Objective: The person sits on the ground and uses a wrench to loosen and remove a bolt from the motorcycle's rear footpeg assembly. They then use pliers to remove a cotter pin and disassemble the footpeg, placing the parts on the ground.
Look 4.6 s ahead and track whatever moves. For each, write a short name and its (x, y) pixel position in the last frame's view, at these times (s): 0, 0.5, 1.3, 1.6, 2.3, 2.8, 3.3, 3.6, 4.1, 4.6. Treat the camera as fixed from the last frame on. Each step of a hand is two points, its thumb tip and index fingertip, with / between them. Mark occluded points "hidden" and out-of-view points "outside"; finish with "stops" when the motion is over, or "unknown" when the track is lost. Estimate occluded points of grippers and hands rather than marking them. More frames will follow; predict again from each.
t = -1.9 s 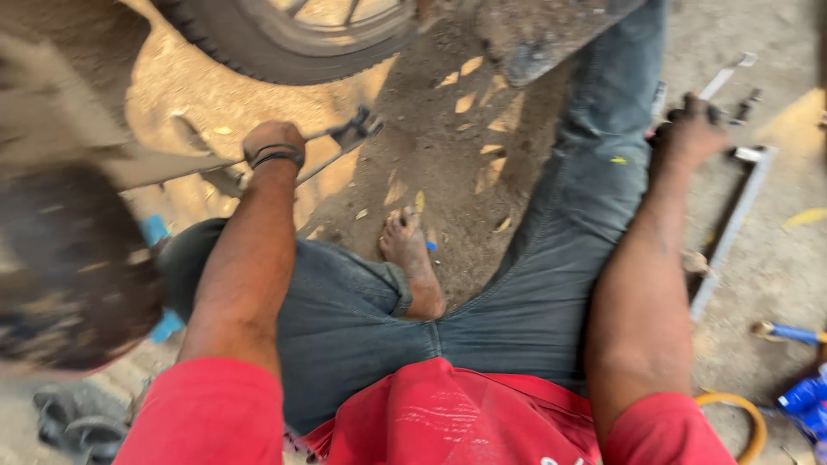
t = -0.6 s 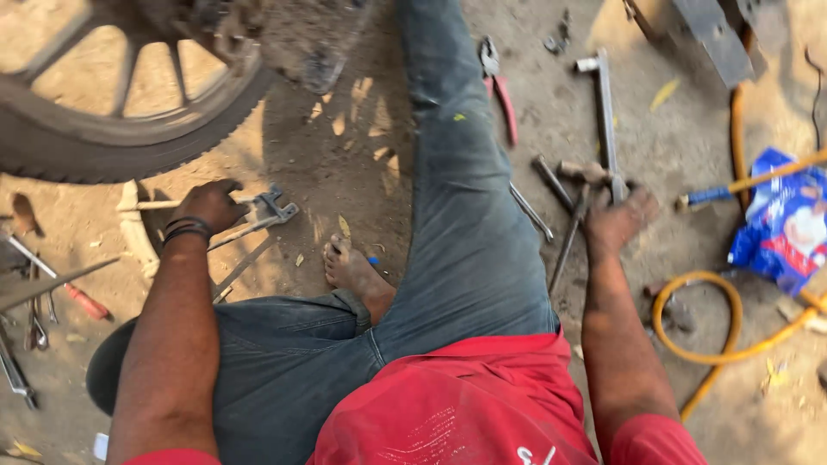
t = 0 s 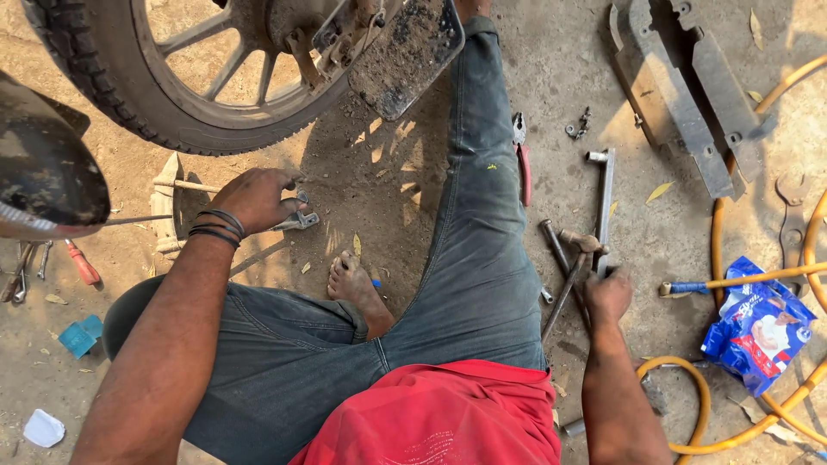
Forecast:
L-shaped socket wrench: (605, 214) (602, 219) (610, 161) (510, 40) (545, 157) (528, 177) (531, 192) (531, 192) (531, 192) hidden
silver ring spanner: (545, 294) (545, 294) (545, 294) (545, 294) (545, 294) (545, 294) (545, 294) (545, 294) (545, 294) (529, 262)
left hand: (303, 209)/(295, 178) (327, 215)/(324, 184) (391, 112)/(351, 89) (396, 86)/(377, 102) (385, 101)/(369, 107) (380, 102)/(367, 96) (369, 93)/(375, 110) (369, 93)/(372, 110) (353, 97)/(355, 120) (344, 131)/(338, 137)
right hand: (592, 262)/(612, 262) (591, 262)/(608, 263) (586, 230)/(600, 234) (530, 144)/(546, 156) (540, 218)/(545, 232) (509, 275)/(508, 272) (505, 249)/(515, 243) (504, 260)/(516, 260) (501, 272)/(504, 282) (533, 289)/(545, 284)

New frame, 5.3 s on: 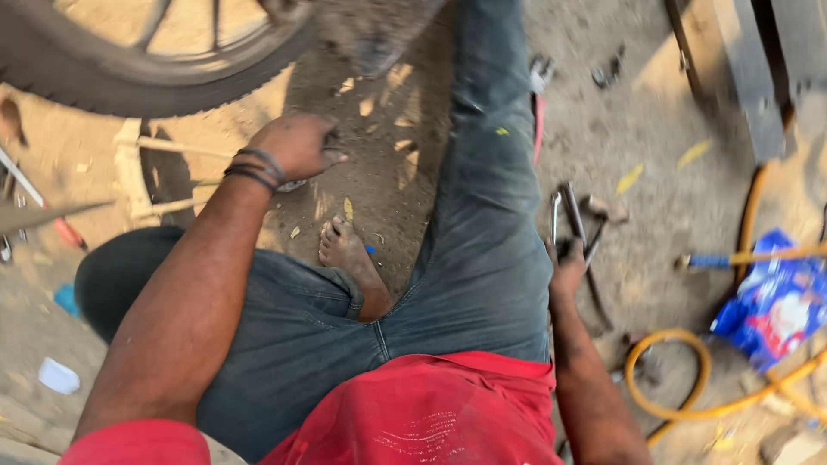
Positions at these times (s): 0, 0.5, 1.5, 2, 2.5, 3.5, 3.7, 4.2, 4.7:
silver ring spanner: (554, 230) hidden hidden hidden hidden hidden (574, 159) (396, 66) (408, 51)
left hand: (343, 157)/(328, 138) (167, 242)/(151, 244) (307, 270)/(305, 270) (300, 280)/(302, 277) (147, 178)/(155, 175) (273, 197)/(260, 169) (315, 186)/(310, 145) (337, 94)/(353, 108) (272, 9)/(330, 41)
right hand: (546, 234)/(562, 239) (536, 211)/(544, 205) (551, 218)/(562, 211) (546, 199)/(559, 193) unknown

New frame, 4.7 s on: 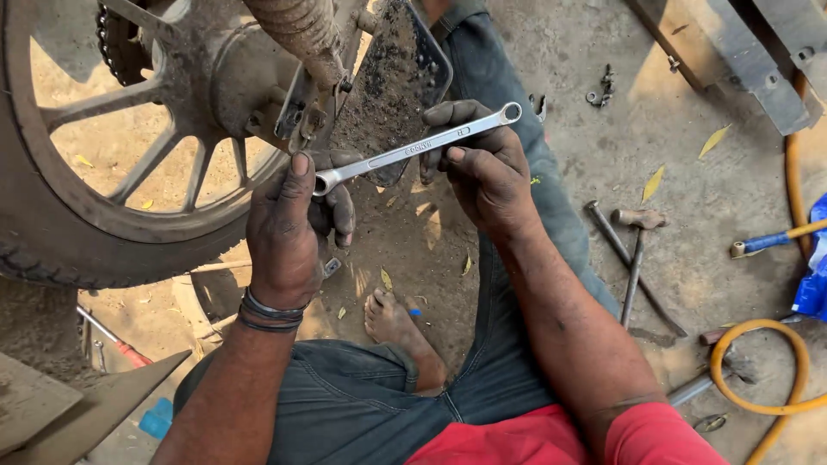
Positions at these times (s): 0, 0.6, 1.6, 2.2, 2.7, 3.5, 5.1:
silver ring spanner: (416, 149) (425, 142) hidden outside outside hidden hidden
left hand: (297, 161)/(348, 164) (345, 160)/(372, 163) (289, 55)/(289, 2) (300, 57)/(308, 44) (306, 48)/(306, 28) (303, 48)/(304, 30) (306, 42)/(319, 30)
right hand: (457, 160)/(435, 121) (446, 135)/(429, 121) outside outside outside outside outside

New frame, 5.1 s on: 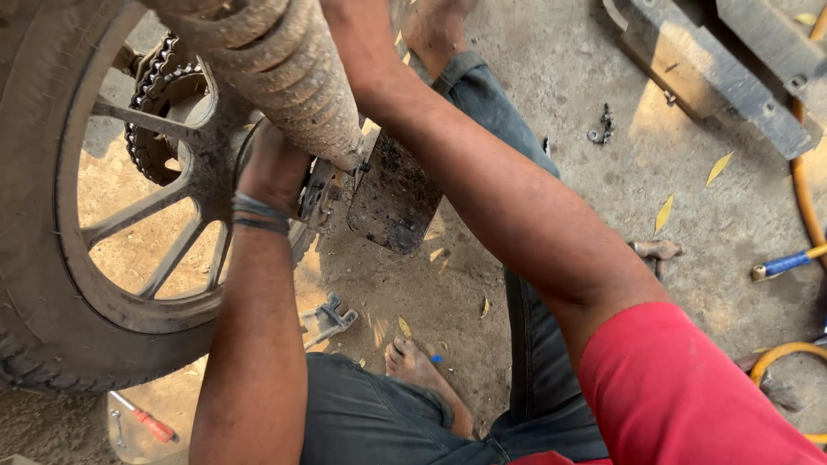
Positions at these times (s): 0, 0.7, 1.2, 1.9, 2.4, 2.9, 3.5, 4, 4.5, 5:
silver ring spanner: hidden hidden hidden (549, 58) (538, 67) (499, 83) (491, 85) (484, 91) (481, 91) (476, 91)
left hand: (316, 113)/(328, 99) (306, 121)/(294, 91) (318, 130)/(316, 89) (334, 93)/(330, 72) (343, 85)/(336, 95) (345, 84)/(340, 91) (343, 90)/(329, 86) (340, 85)/(325, 80) (318, 130)/(314, 93) (333, 100)/(330, 96)
right hand: (285, 28)/(303, 16) (297, 6)/(309, 23) unknown

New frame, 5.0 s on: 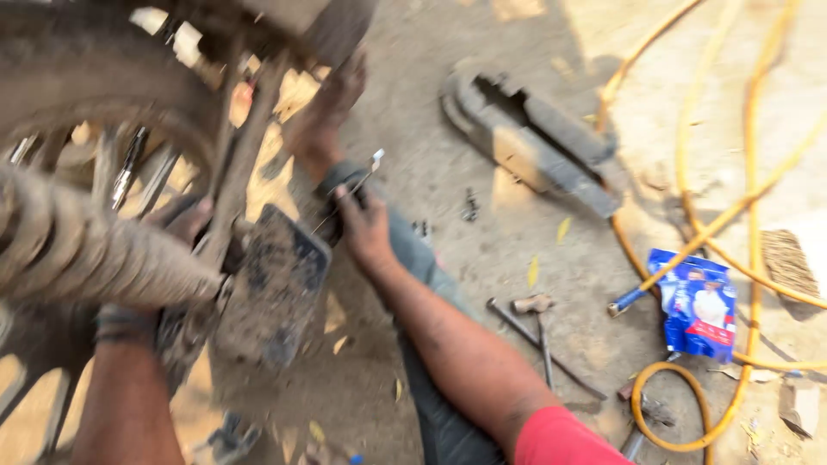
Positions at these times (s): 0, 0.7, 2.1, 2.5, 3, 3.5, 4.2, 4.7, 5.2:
silver ring spanner: (351, 191) (343, 195) (329, 218) (328, 219) (325, 213) (326, 213) (334, 217) (334, 220) (341, 216)
left hand: (209, 210)/(208, 205) (206, 193)/(213, 202) (221, 214)/(220, 197) (212, 207)/(213, 199) (206, 207)/(207, 201) (202, 199)/(211, 210) (219, 210)/(213, 204) (214, 213)/(208, 206) (221, 201)/(213, 221)
right hand: (339, 185)/(336, 183) (332, 194)/(325, 200) (304, 216)/(301, 231) (306, 216)/(305, 233) stops

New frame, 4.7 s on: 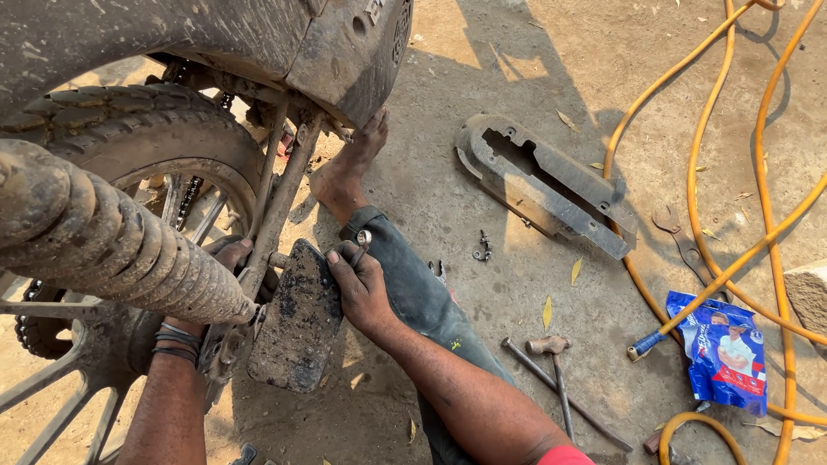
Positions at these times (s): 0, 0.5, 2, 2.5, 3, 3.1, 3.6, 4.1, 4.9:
silver ring spanner: (355, 257) (361, 254) hidden hidden (416, 280) (418, 314) (400, 361) (394, 369) (387, 392)
muddy metal footrest plate: (297, 318) (302, 312) hidden hidden (350, 321) (349, 358) (372, 412) (375, 414) (412, 416)
small metal nut: hidden hidden hidden hidden hidden hidden (259, 437) (272, 420) (298, 451)
left hand: (250, 251)/(244, 245) (256, 240)/(248, 258) (189, 437)/(175, 433) outside outside outside (260, 445)/(254, 424) (271, 431)/(264, 426) (315, 463)/(294, 461)

